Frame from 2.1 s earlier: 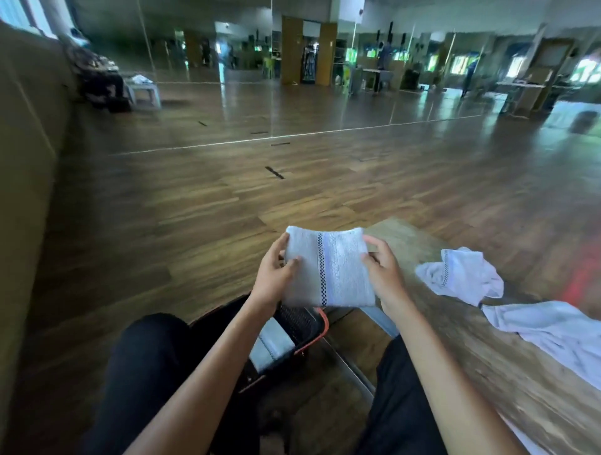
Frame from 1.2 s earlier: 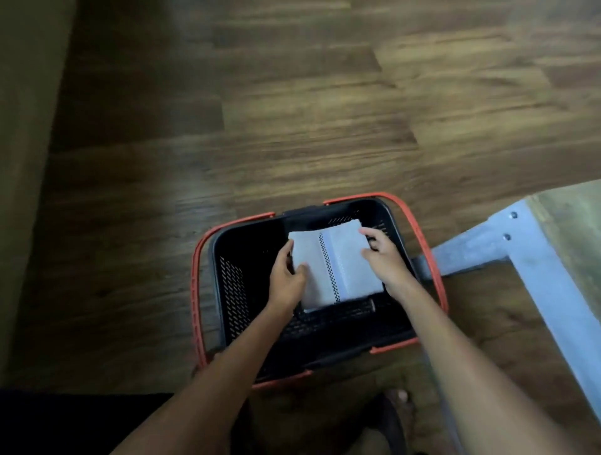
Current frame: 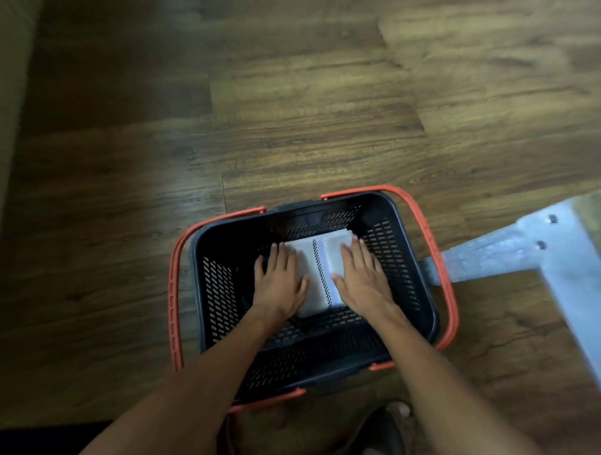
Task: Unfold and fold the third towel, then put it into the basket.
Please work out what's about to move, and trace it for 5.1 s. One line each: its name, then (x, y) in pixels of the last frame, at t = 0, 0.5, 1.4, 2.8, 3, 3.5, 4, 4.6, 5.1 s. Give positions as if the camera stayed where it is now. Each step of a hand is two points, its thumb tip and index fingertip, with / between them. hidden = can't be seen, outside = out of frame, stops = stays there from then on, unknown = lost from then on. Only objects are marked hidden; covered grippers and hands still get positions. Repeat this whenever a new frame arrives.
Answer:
folded white towel with checkered stripe: (321, 271) (355, 279) stops
left hand: (307, 274)/(292, 247) (404, 233)/(378, 184) unknown
right hand: (330, 270)/(345, 243) (562, 263)/(568, 219) unknown

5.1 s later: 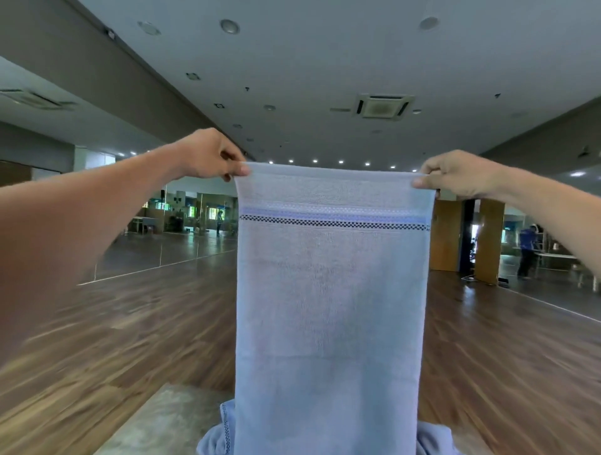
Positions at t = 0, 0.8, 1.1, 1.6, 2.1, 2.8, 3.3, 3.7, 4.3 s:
white towel with checkered stripe: (331, 314) (330, 361) (330, 342) (335, 312) outside outside outside outside outside
left hand: (251, 171)/(249, 174) (254, 249)/(254, 253) (269, 201)/(267, 199) (264, 221)/(263, 223) (238, 427)/(237, 426) outside outside outside outside
right hand: (409, 183)/(417, 190) (413, 253)/(409, 250) (406, 215)/(403, 213) (416, 239)/(418, 233) (450, 434)/(449, 423) outside outside outside outside

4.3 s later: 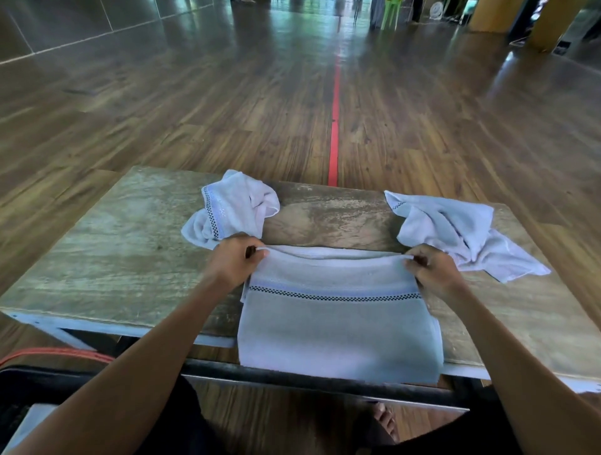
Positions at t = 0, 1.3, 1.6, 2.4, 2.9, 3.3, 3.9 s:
white towel with checkered stripe: (338, 314) (338, 314) (340, 318) (368, 197) (380, 232) (379, 198) (349, 329)
left hand: (264, 251)/(264, 254) (259, 253)/(252, 255) (260, 259)/(259, 258) (198, 68)/(213, 63) (153, 13)/(172, 21) outside (229, 331)/(226, 331)
right hand: (405, 262)/(405, 259) (399, 260)/(390, 253) (406, 264)/(402, 266) (584, 102)/(579, 101) outside outside (496, 372)/(506, 379)

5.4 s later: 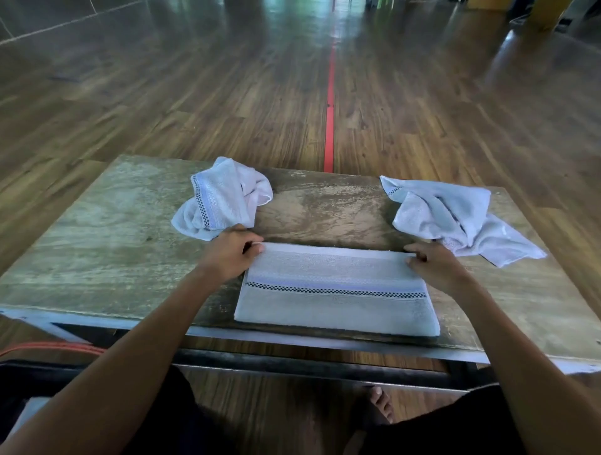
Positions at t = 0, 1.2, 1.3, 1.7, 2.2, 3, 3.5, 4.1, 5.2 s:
white towel with checkered stripe: (336, 289) (328, 262) (327, 269) (330, 285) (329, 283) (329, 283) (329, 283) (329, 283) (311, 276)
left hand: (261, 245)/(261, 240) (242, 285)/(242, 279) (241, 299)/(241, 292) (236, 324)/(237, 311) (305, 327)/(300, 292) (254, 316)/(241, 277) (308, 277)/(299, 246) (249, 315)/(239, 287) (232, 286)/(226, 296)
right hand: (408, 261)/(402, 250) (423, 298)/(416, 292) (425, 311)/(416, 305) (422, 335)/(415, 323) (339, 328)/(341, 284) (419, 320)/(437, 294) (351, 285)/(361, 253) (317, 244)/(316, 240) (250, 222)/(248, 222)

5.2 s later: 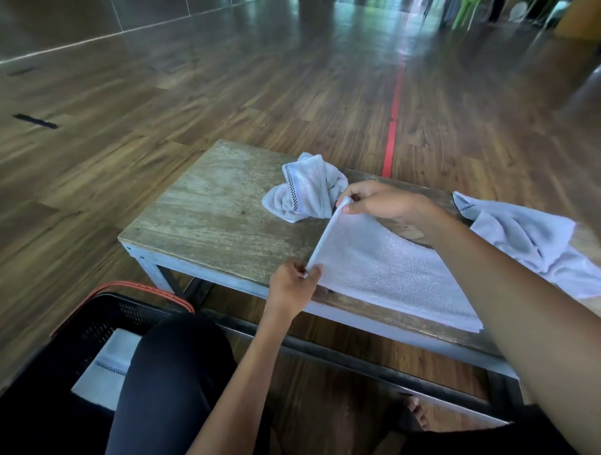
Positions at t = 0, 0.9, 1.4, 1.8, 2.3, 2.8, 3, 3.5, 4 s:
white towel with checkered stripe: (390, 267) (355, 266) (355, 266) (361, 269) (379, 292) (380, 296) (384, 295) (385, 298) (388, 293)
left hand: (320, 263)/(311, 270) (375, 292)/(376, 272) (392, 307)/(384, 286) (354, 261)/(356, 234) (369, 286)/(350, 280) (378, 282)/(375, 254) (374, 281)/(366, 253) (359, 253)/(360, 254) (349, 246)/(352, 248)
right hand: (343, 210)/(339, 210) (394, 232)/(397, 237) (396, 248)/(404, 246) (374, 294)/(368, 275) (415, 282)/(403, 275) (392, 300)/(410, 270) (404, 292)/(400, 259) (416, 265)/(418, 261) (416, 254)/(417, 253)

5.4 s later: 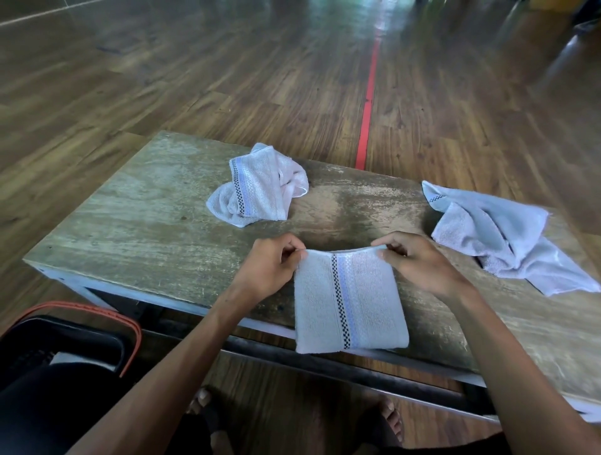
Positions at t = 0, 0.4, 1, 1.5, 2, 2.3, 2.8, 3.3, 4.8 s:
white towel with checkered stripe: (348, 299) (350, 296) (351, 289) (346, 292) (336, 293) (336, 293) (336, 297) (337, 296) (341, 291)
left hand: (303, 252)/(304, 254) (299, 253)/(299, 258) (297, 249)/(301, 252) (301, 251)/(302, 254) (282, 276)/(284, 281) (317, 349)/(314, 324) (325, 350)/(318, 352) (317, 340)/(308, 357) (383, 297)/(361, 251)
right hand: (377, 249)/(369, 244) (370, 251)/(367, 252) (366, 239)/(362, 240) (347, 249)/(347, 248) (316, 275)/(325, 236) (315, 274)/(324, 237) (315, 272)/(324, 238) (315, 271)/(325, 239) (389, 313)/(389, 306)

